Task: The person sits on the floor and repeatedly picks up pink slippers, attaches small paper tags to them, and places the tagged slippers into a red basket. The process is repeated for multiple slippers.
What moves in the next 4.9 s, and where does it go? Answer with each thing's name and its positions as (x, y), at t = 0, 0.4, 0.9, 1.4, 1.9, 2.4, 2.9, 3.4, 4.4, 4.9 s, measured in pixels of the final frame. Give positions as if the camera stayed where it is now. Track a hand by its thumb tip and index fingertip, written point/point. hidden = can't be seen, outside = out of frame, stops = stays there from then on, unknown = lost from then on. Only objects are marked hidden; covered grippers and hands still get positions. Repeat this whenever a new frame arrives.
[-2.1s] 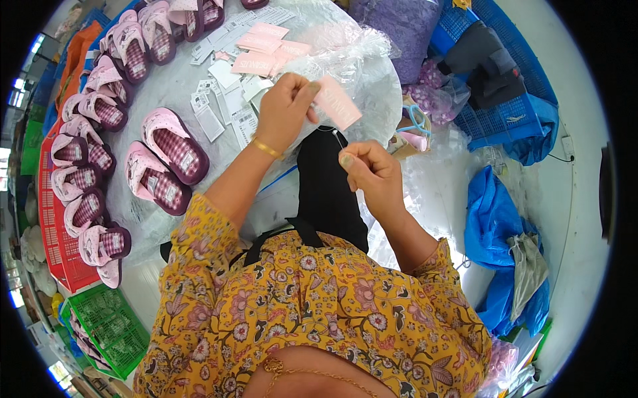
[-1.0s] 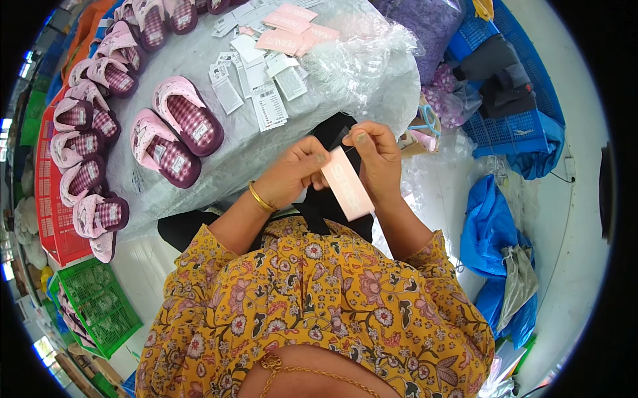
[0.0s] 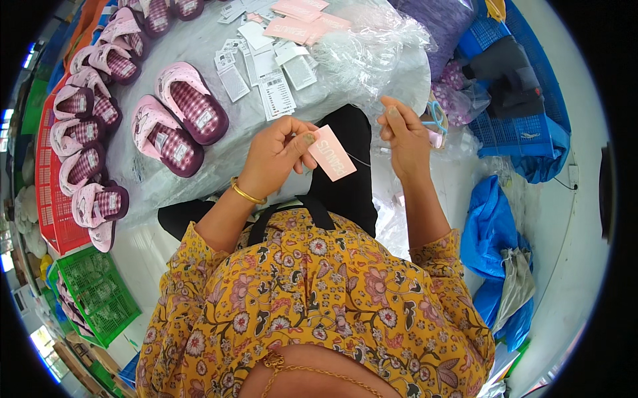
thin plastic tag string: (363, 161) (338, 192) (346, 200) (330, 212) (336, 213) hidden hidden hidden hidden hidden
long white barcode tag: (276, 95) (276, 95) (276, 95) (276, 95) (276, 95) (276, 95) (276, 95) (282, 99) (286, 165) (283, 181)
left hand: (311, 134)/(313, 136) (320, 142)/(321, 143) (323, 147)/(326, 146) (321, 148)/(326, 148) (324, 152)/(322, 158) (308, 145)/(300, 137) (280, 128)/(271, 103) (277, 124)/(266, 109) (295, 176)/(291, 169) (289, 157)/(288, 153)
right hand: (387, 111)/(386, 98) (329, 150)/(337, 134) (330, 151)/(337, 140) (331, 152)/(338, 145) (324, 165)/(332, 155) (316, 151)/(317, 152) (298, 107)/(301, 113) (332, 125)/(336, 133) (300, 174)/(297, 153) (303, 160)/(305, 155)

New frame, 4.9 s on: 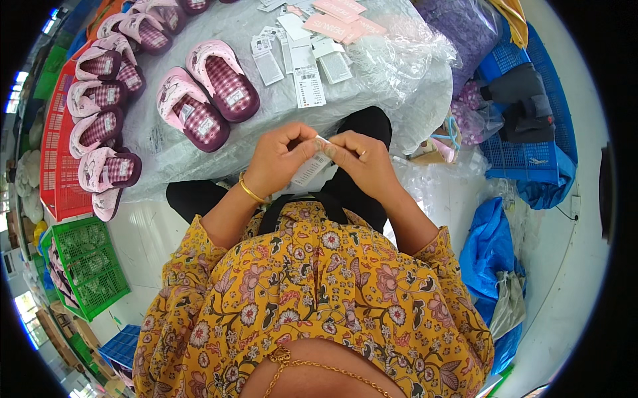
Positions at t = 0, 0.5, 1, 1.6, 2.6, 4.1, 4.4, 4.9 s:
long white barcode tag: (312, 166) (303, 147) (324, 138) (327, 148) (324, 157) hidden hidden (309, 150)
white printed label: (267, 65) (267, 65) (267, 65) (267, 65) (267, 65) (297, 140) (293, 149) (293, 138)
left hand: (317, 145)/(315, 142) (303, 127)/(302, 128) (314, 141)/(316, 140) (312, 150)/(322, 150) (317, 149)/(321, 141) (273, 152)/(280, 146) (275, 161)/(287, 136) (291, 145)/(288, 138)
right hand: (329, 151)/(331, 147) (344, 141)/(331, 157) (323, 148)/(333, 171) (328, 154)/(338, 177) (330, 147)/(329, 141) (320, 129)/(317, 131) (317, 136)/(316, 134) (316, 137)/(317, 128)

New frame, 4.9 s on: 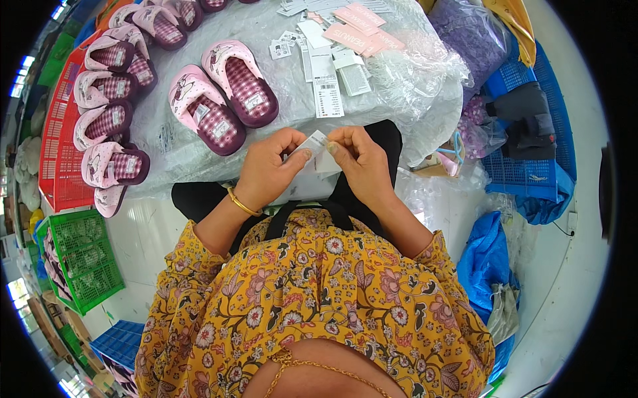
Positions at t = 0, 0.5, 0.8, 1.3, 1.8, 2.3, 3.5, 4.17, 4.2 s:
white printed label: (308, 147) (320, 155) (315, 165) (328, 138) (340, 156) (349, 172) hidden (302, 161) (301, 162)
small white square tag: (280, 50) (280, 50) (280, 50) (280, 50) (280, 50) (284, 40) (321, 118) (312, 143) (308, 145)
left hand: (307, 154)/(304, 146) (310, 158)/(310, 148) (313, 153)/(313, 155) (323, 146)/(320, 143) (274, 67)/(271, 52) (282, 56)/(276, 39) (311, 128)/(338, 107) (302, 140)/(307, 131) (304, 143)/(309, 136)
right hand: (331, 148)/(333, 139) (332, 148)/(333, 142) (325, 159)/(328, 153) (330, 154)/(331, 147) (340, 149)/(340, 145) (342, 154)/(343, 147) (323, 123)/(324, 114) (322, 141)/(323, 128) (318, 142)/(317, 131)

